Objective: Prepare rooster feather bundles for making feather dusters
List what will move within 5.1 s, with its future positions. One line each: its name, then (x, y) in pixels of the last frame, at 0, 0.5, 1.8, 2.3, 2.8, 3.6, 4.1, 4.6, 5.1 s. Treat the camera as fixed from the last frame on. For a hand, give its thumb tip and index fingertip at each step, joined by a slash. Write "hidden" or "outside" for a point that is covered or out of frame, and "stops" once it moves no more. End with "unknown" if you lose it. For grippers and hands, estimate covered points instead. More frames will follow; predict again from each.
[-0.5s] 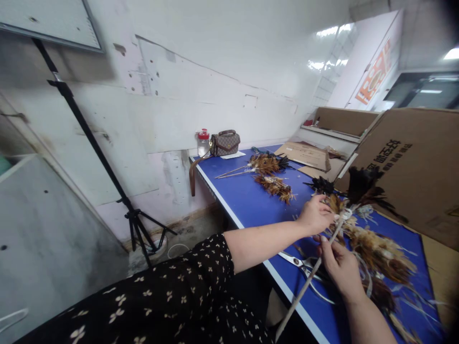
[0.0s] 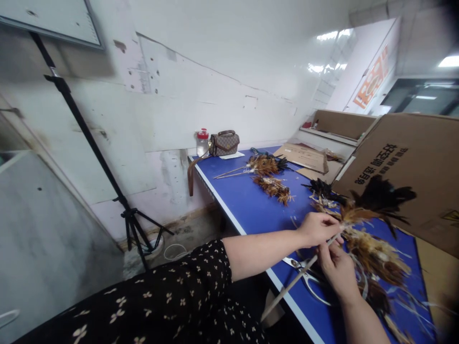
wooden stick with black feather head: (341, 229) (342, 221) (330, 211) (317, 238) (318, 239) (315, 239) (316, 242) (314, 238) (312, 240)
small golden-brown feather tuft: (353, 215) (340, 200) (323, 195) hidden hidden (316, 224) (319, 226) (313, 223) (314, 226)
left hand: (356, 229)/(341, 229) (339, 219)/(338, 220) (335, 216)/(335, 222) (322, 243)/(312, 244) (317, 240)/(311, 247) (315, 242)/(308, 251) (319, 246)/(305, 253) (313, 241)/(307, 252) (308, 239)/(305, 242)
right hand: (316, 242)/(318, 251) (312, 243)/(315, 251) (317, 242)/(314, 253) (326, 237)/(326, 253) unknown

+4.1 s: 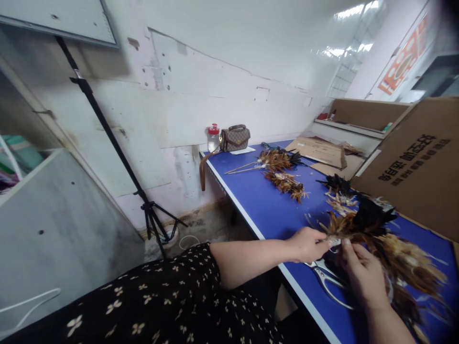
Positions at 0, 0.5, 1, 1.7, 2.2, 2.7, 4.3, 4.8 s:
wooden stick with black feather head: (334, 242) (331, 238) (329, 239) (328, 239) (329, 238) (330, 238) (328, 236) (325, 233)
small golden-brown feather tuft: (339, 226) (332, 223) (333, 226) (327, 225) (320, 218) (320, 219) (315, 210) (313, 208)
left hand: (337, 246)/(321, 253) (331, 241)/(324, 251) (325, 239)/(322, 241) (325, 238)/(317, 239) (322, 232)/(321, 241) (321, 234)/(318, 240) (316, 222)/(312, 230) (309, 222)/(312, 226)
right hand: (341, 241)/(342, 259) (338, 240)/(340, 256) (336, 241)/(338, 253) (337, 241)/(338, 253) (336, 241)/(338, 255) (336, 243)/(336, 251) (335, 242)/(333, 242) (333, 242)/(330, 237)

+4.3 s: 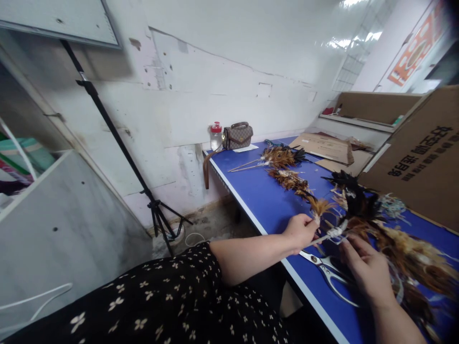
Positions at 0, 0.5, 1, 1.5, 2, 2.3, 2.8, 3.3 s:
wooden stick with black feather head: (334, 233) (331, 230) (317, 225) (316, 220) (329, 236) (333, 240) (334, 239) (330, 236)
left hand: (321, 220)/(318, 227) (314, 219)/(317, 224) (310, 214)/(305, 202) (311, 230)/(308, 232) (324, 244)/(325, 248) (324, 248)/(329, 254) (325, 248)/(329, 254) (319, 245)/(325, 232)
right hand: (341, 240)/(339, 240) (340, 239)/(336, 234) (337, 239)/(333, 229) (336, 239)/(332, 231) (341, 236)/(339, 247) (344, 235)/(344, 248) (351, 235)/(352, 251) (347, 236)/(344, 242)

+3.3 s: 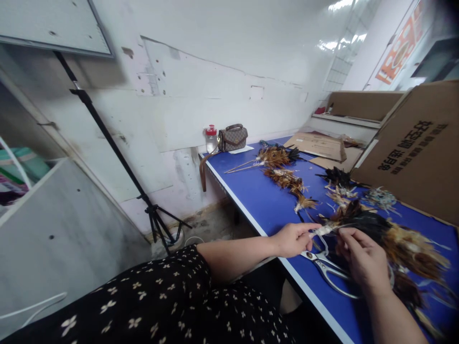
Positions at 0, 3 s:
wooden stick with black feather head: (324, 230) (248, 166)
small golden-brown feather tuft: (305, 204) (299, 191)
left hand: (314, 239)/(320, 226) (301, 185)/(295, 173)

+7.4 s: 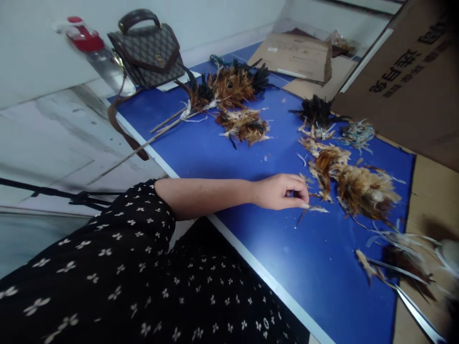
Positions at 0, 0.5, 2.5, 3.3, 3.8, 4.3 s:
dark brown feather bundle with white string: (406, 264) (406, 264) (383, 254) (296, 206) (296, 197) (300, 208)
small loose feather scrap: (316, 209) (322, 223) hidden hidden hidden hidden
left hand: (308, 208)/(303, 208) (314, 227)/(310, 220) (300, 193)/(308, 193) (318, 203)/(308, 202) (315, 194)/(313, 201) (303, 202)/(309, 207)

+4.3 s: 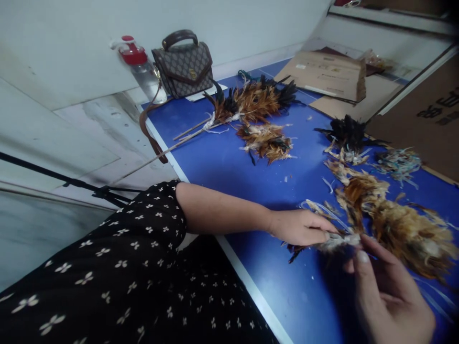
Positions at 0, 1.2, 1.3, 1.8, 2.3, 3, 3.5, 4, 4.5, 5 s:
dark brown feather bundle with white string: (324, 246) (317, 258) (318, 258) (320, 260) (316, 250) (311, 235) (320, 242) (319, 246) (317, 247) (318, 250)
left hand: (330, 241)/(337, 247) (348, 265)/(334, 250) (348, 256)/(336, 246) (343, 265)/(339, 242) (333, 239)/(330, 235) (329, 220)/(326, 225) (339, 246)/(330, 247) (329, 248)/(325, 249) (332, 248)/(324, 247) (335, 245)/(331, 247)

